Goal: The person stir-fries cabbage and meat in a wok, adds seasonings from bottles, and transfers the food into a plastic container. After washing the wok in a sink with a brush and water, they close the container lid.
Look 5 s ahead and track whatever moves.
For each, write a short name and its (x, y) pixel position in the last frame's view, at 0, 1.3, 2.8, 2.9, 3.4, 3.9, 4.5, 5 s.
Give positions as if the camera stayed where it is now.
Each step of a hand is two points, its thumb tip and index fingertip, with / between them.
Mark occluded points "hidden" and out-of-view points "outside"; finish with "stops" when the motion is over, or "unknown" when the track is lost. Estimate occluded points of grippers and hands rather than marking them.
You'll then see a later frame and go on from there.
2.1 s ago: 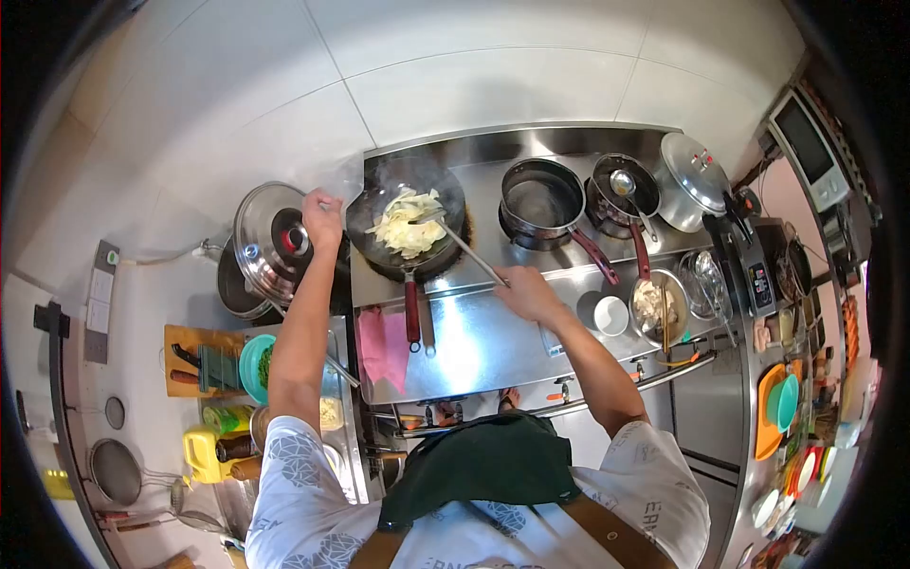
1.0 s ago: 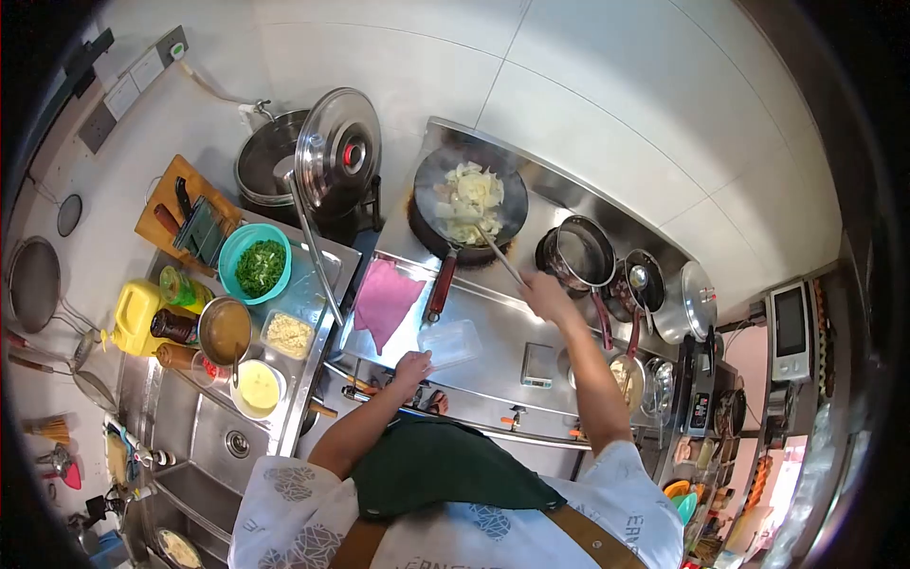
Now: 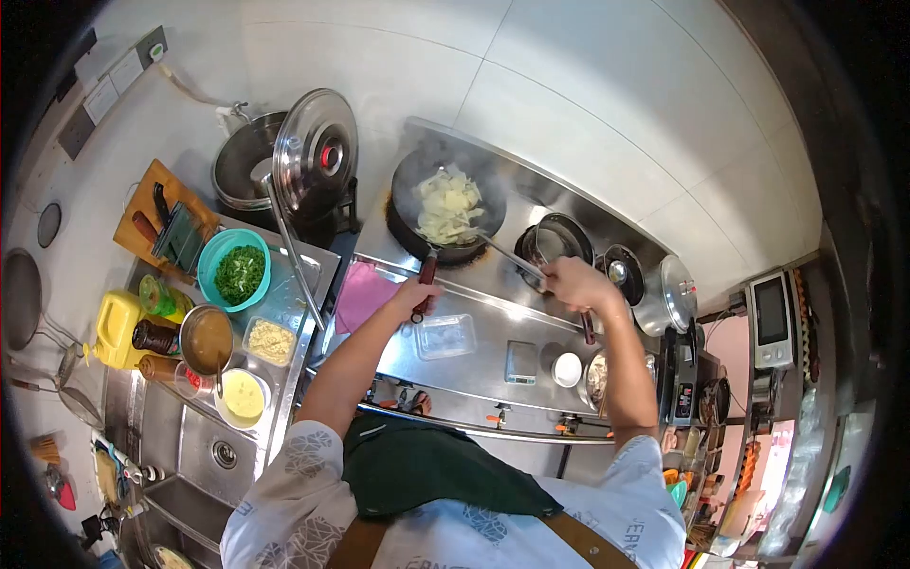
long metal spatula: (503, 252) (495, 251) (471, 243) (471, 248) (468, 232) (485, 254) (497, 233) (496, 245)
left hand: (441, 286)/(436, 291) (438, 286)/(429, 293) (413, 288)/(419, 304) (389, 306)/(397, 323) (363, 396)/(365, 398) (369, 404)/(372, 407) (369, 405)/(373, 408) (361, 412)/(360, 412)
right hand: (549, 284)/(547, 288) (517, 289)/(520, 289) (482, 273)/(485, 269) (491, 287)/(493, 279) (483, 264)/(486, 262) (517, 279)/(524, 285) (525, 256)/(527, 254) (521, 280)/(523, 276)

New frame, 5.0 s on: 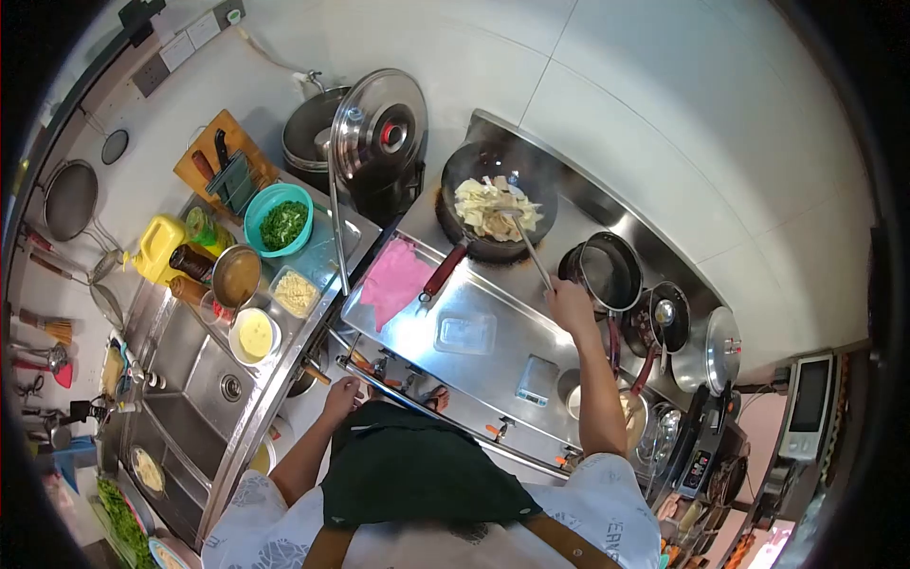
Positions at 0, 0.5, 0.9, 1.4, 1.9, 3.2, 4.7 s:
long metal spatula: (529, 248) (520, 230) (510, 248) (494, 222) (433, 261) (380, 310) (302, 351)
left hand: (358, 381)/(360, 382) (322, 364)/(324, 361) (187, 322)/(192, 323) (267, 312)/(273, 313) (297, 314)/(296, 315) (296, 311)/(294, 311) (261, 368)/(257, 374)
right hand: (547, 289)/(551, 286) (528, 264)/(534, 265) (529, 296)/(532, 288) (497, 289)/(497, 292) (460, 326)/(457, 322) (419, 357)/(410, 354) (356, 380)/(350, 363)

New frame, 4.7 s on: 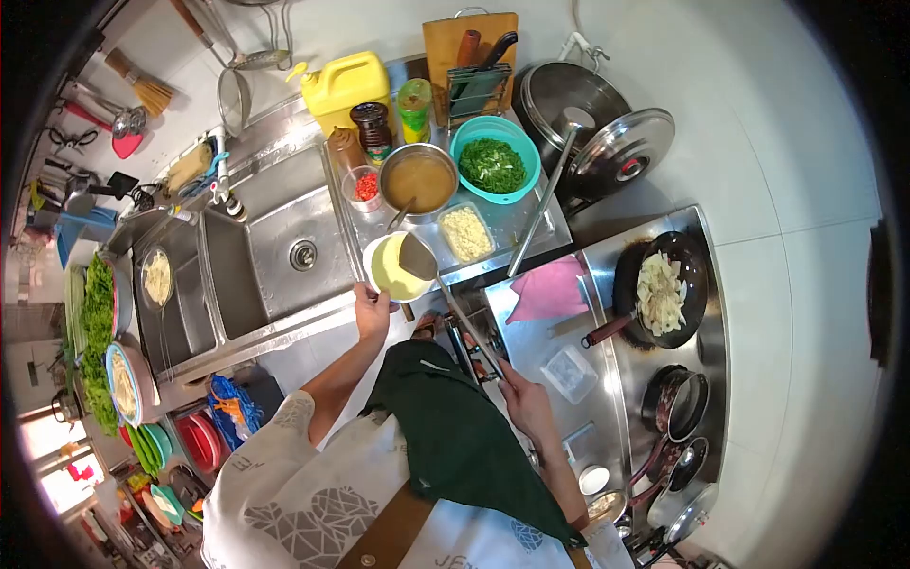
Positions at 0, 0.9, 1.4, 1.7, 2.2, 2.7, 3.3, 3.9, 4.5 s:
long metal spatula: (462, 317) (491, 336) (683, 371) (705, 362) (708, 366) (708, 333) (702, 336) stops
white bowl of yellow paste: (397, 267) (391, 253) stops
cabbage and meat stir-fry: (660, 293) (660, 293) (660, 293) (660, 293) (660, 293) (661, 281) (671, 279) (677, 283) (664, 279)
left hand: (386, 289)/(376, 290) (371, 276)/(365, 278) (408, 293)/(407, 298) (433, 291)/(433, 292) (448, 295)/(447, 295) (449, 313)/(449, 314) (455, 316)/(454, 317) (465, 314)/(463, 316) (508, 325)/(507, 330)
right hand: (502, 383)/(503, 362) (524, 401)/(512, 389) (643, 432)/(651, 420) (666, 420)/(680, 410) (699, 412)/(702, 407) (714, 367)/(715, 372) (714, 373)/(709, 373) (717, 371)/(711, 376) (716, 382)/(717, 381)

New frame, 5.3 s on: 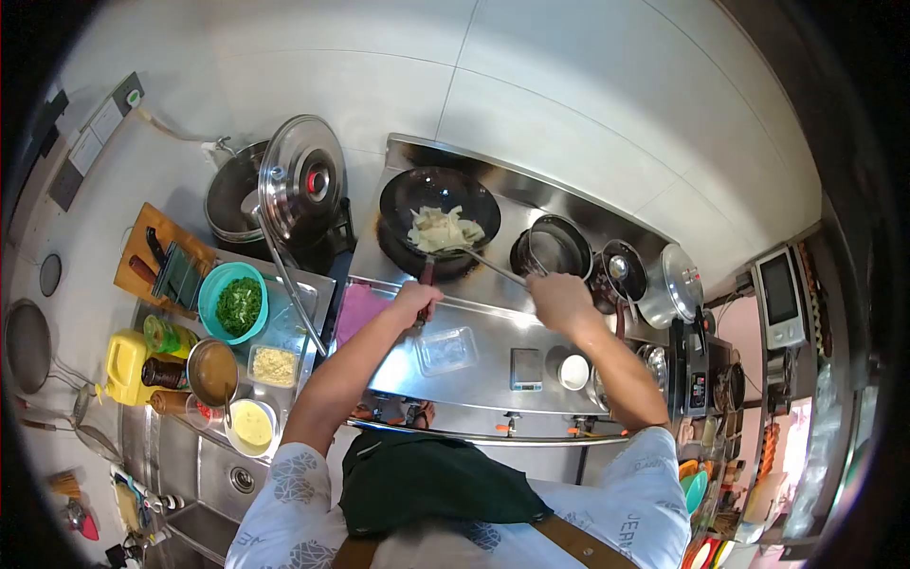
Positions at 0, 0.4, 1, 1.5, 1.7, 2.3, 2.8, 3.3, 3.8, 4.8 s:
long metal spatula: (491, 265) (472, 261) (468, 271) (475, 281) (478, 270) (466, 248) (458, 235) (475, 263) (448, 241) (464, 272)
brown sauce squeeze bottle: (171, 403) (171, 403) (171, 403) (171, 403) (171, 403) (171, 403) (171, 403) (171, 403) (171, 403) (136, 414)
cabbage and meat stir-fry: (444, 229) (448, 195) (444, 210) (442, 193) (431, 219) stops
left hand: (442, 295)/(433, 304) (440, 323)/(434, 332) (432, 328)/(425, 333) (427, 344)/(419, 348) (436, 303)/(427, 312) (431, 306)/(423, 310) (410, 336)/(410, 337) (351, 398)/(354, 398) (182, 423)/(180, 419) (143, 396)/(123, 413)
right hand: (538, 294)/(535, 288) (507, 315)/(507, 301) (504, 312)/(499, 297) (518, 326)/(518, 315) (513, 313)/(516, 302) (500, 285)/(495, 275) (481, 266)/(481, 260) (509, 293)/(506, 283) (474, 277)/(472, 258) (496, 306)/(494, 296)

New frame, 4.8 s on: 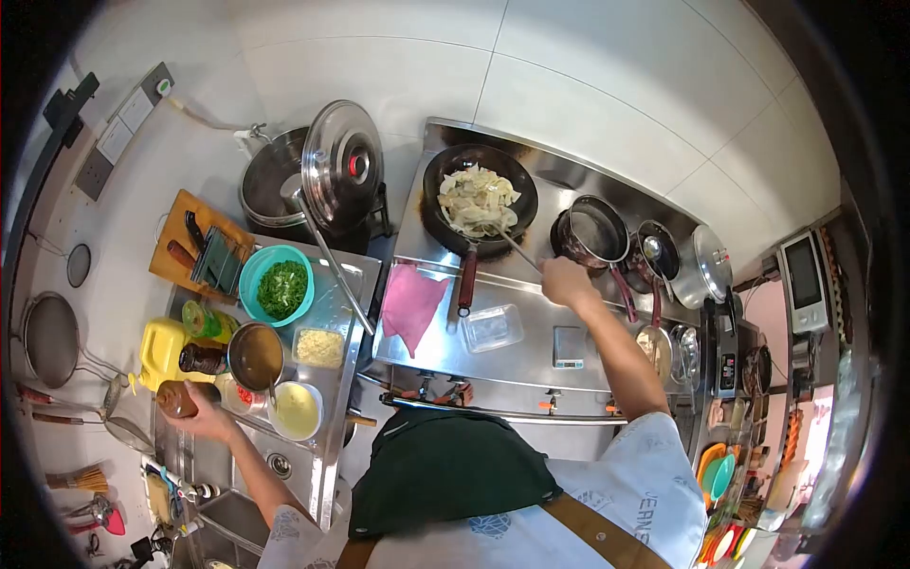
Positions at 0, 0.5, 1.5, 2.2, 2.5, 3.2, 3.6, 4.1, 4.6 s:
long metal spatula: (516, 248) (543, 238) (591, 224) (576, 226) (516, 232) (487, 237) (484, 243) (483, 253) (464, 257)
brown sauce squeeze bottle: (176, 400) (296, 268) (394, 179) (427, 208) (396, 244) (175, 432) (201, 391) stops
green and yellow seasoning bottle: (208, 321) (208, 321) (208, 321) (208, 321) (208, 321) (208, 321) (208, 321) (201, 314) (229, 303)
left hand: (186, 381)/(162, 399) (325, 272)/(288, 252) (439, 192)/(435, 188) (442, 225)/(419, 201) (421, 255)/(379, 230) (176, 415)/(159, 434) (202, 383)/(185, 397) (215, 315)/(201, 326) (200, 314)/(207, 293)
right hand: (548, 280)/(545, 271) (563, 268)/(559, 261) (590, 276)/(591, 254) (598, 264)/(590, 252) (549, 261)/(547, 254) (532, 265)/(528, 248) (518, 281)/(519, 260) (521, 274)/(526, 248) (346, 307)/(343, 258)

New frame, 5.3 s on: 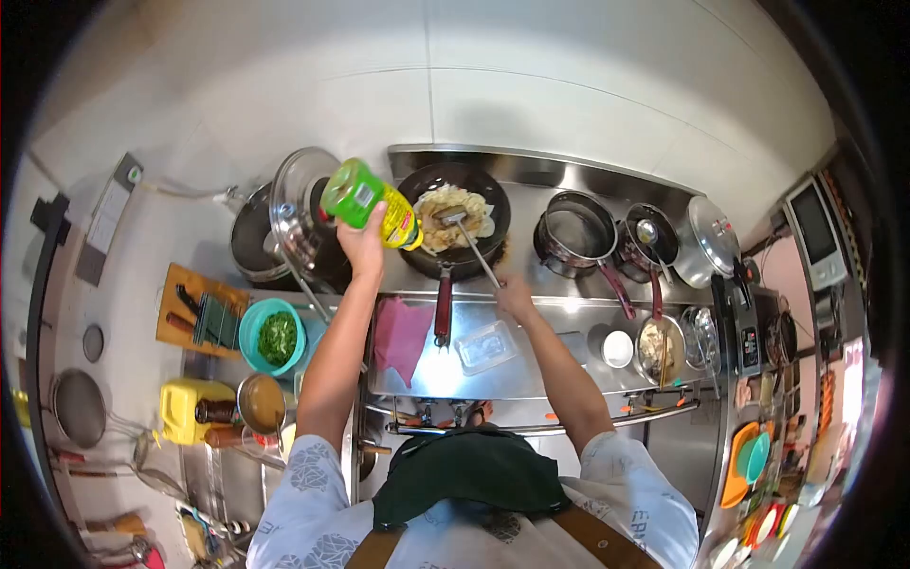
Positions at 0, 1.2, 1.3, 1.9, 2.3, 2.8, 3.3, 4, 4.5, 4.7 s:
long metal spatula: (473, 249) (474, 247) (474, 247) (465, 247) (460, 249) (456, 251) (467, 198) (492, 267) (478, 248) (481, 269)
green and yellow seasoning bottle: (371, 205) (345, 244) (318, 262) (201, 362) (216, 365) stops
cabbage and meat stir-fry: (452, 218) (452, 218) (452, 218) (452, 218) (447, 214) (435, 222) (441, 219) (448, 190) (443, 209) (446, 191)
left hand: (382, 206)/(362, 194) (319, 230)/(329, 223) (302, 256)/(300, 248) (213, 358)/(198, 370) (227, 369)/(210, 380) (362, 344)/(357, 331) (417, 336)/(412, 327) (452, 330)/(451, 335) (456, 296)/(447, 313) (450, 331)/(445, 338)
right hand: (497, 290)/(500, 279) (454, 228)/(433, 232) (414, 238)/(394, 248) (494, 294)/(496, 288) (492, 280)/(497, 281) (507, 272)/(505, 275) (493, 204)/(493, 207) (553, 310)/(546, 296) (533, 283)/(530, 277) (543, 303)/(538, 293)

